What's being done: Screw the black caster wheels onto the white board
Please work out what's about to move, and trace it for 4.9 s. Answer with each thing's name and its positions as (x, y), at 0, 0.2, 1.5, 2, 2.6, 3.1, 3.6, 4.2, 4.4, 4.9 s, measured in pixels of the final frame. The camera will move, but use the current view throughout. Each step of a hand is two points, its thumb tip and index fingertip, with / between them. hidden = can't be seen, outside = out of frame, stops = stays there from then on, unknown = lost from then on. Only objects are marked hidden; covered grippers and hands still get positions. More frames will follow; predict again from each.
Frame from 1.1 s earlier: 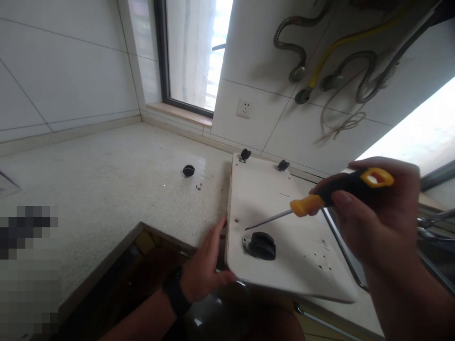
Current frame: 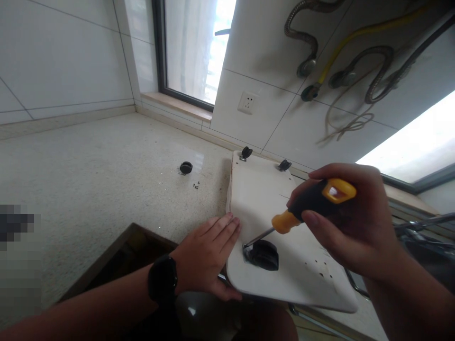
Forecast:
yellow and black screwdriver: (296, 215) (296, 217) hidden hidden (290, 216) (286, 213) (281, 214) (287, 217) stops

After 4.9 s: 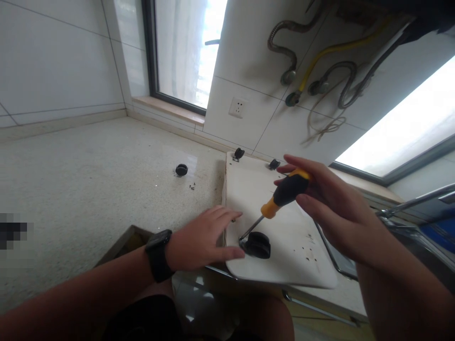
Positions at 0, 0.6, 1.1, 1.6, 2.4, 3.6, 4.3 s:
left hand: (250, 257)/(245, 216) (262, 226)/(264, 225) (264, 229)/(263, 225) (234, 216)/(235, 209) (237, 294)/(223, 212) stops
right hand: (293, 195)/(286, 161) (298, 194)/(293, 159) (277, 185)/(291, 175) (274, 194)/(284, 172) (273, 184)/(285, 171) (268, 191)/(299, 184) (266, 187)/(286, 182)

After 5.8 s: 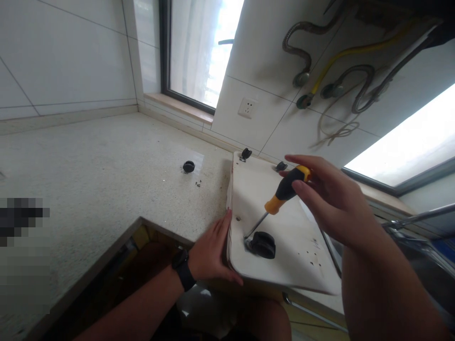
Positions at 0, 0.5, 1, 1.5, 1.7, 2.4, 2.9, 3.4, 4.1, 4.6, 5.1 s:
yellow and black screwdriver: (277, 201) (282, 204) (279, 204) (277, 205) (278, 205) (278, 204) (277, 205) (277, 209) (277, 207) (282, 206) (280, 211)
right hand: (287, 184)/(283, 163) (286, 181)/(300, 180) (277, 189)/(300, 179) (289, 200)/(281, 168) (271, 189)/(283, 177) (276, 183)/(289, 181) (278, 196)/(288, 179) (288, 209)/(279, 172) (285, 204)/(277, 174) (281, 191)/(286, 180) (278, 197)/(288, 190)

